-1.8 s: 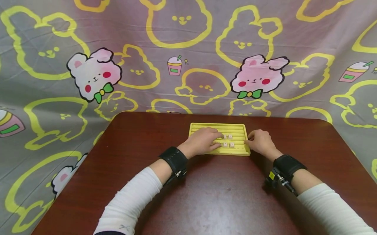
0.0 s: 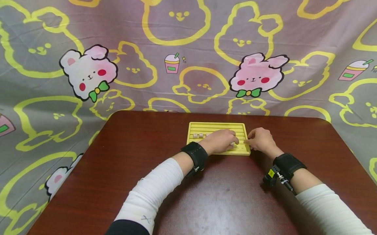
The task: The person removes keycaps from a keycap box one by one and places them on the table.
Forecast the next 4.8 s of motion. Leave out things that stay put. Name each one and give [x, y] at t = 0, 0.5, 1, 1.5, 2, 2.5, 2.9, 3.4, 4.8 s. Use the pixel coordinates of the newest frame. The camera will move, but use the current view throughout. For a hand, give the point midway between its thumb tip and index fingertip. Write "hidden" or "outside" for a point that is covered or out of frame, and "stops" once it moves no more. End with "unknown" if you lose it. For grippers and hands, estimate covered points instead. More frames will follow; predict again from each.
left hand: [226, 145] [223, 146] [222, 147] [225, 146] [223, 143] [215, 139] [207, 134] [197, 128] [182, 120]

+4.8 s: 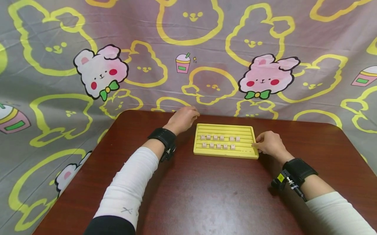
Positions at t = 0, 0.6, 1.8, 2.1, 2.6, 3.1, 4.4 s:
left hand: [190, 117] [189, 117] [185, 123] [185, 124] [185, 125] [185, 125] [185, 120]

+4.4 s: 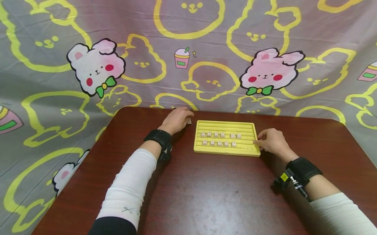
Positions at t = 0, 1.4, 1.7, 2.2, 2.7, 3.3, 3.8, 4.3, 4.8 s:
left hand: [184, 118] [220, 134] [225, 138] [229, 141] [228, 144] stops

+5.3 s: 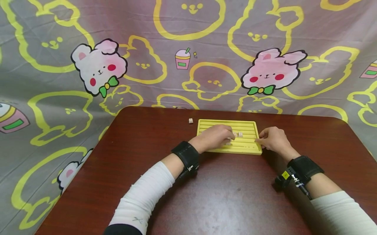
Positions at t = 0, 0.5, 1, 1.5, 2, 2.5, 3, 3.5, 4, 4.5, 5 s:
left hand: [222, 141] [215, 137] [209, 135] [203, 131] [197, 128] [192, 125] [189, 122] [187, 121] [186, 122] stops

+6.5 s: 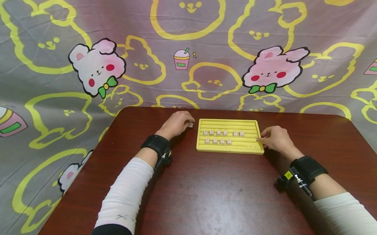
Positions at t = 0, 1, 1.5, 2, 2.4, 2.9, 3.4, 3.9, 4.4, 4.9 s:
left hand: [185, 123] [202, 128] [212, 137] [219, 140] [223, 142] [223, 143] [224, 145] [221, 146] stops

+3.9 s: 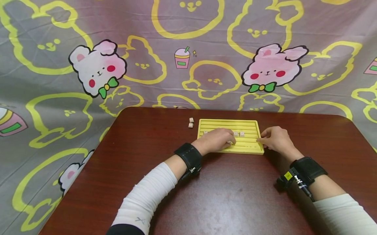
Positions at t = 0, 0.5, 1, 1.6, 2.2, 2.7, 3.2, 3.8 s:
left hand: [222, 145] [220, 145] [220, 144] [220, 144] [219, 143] [216, 141] [214, 137] [210, 133]

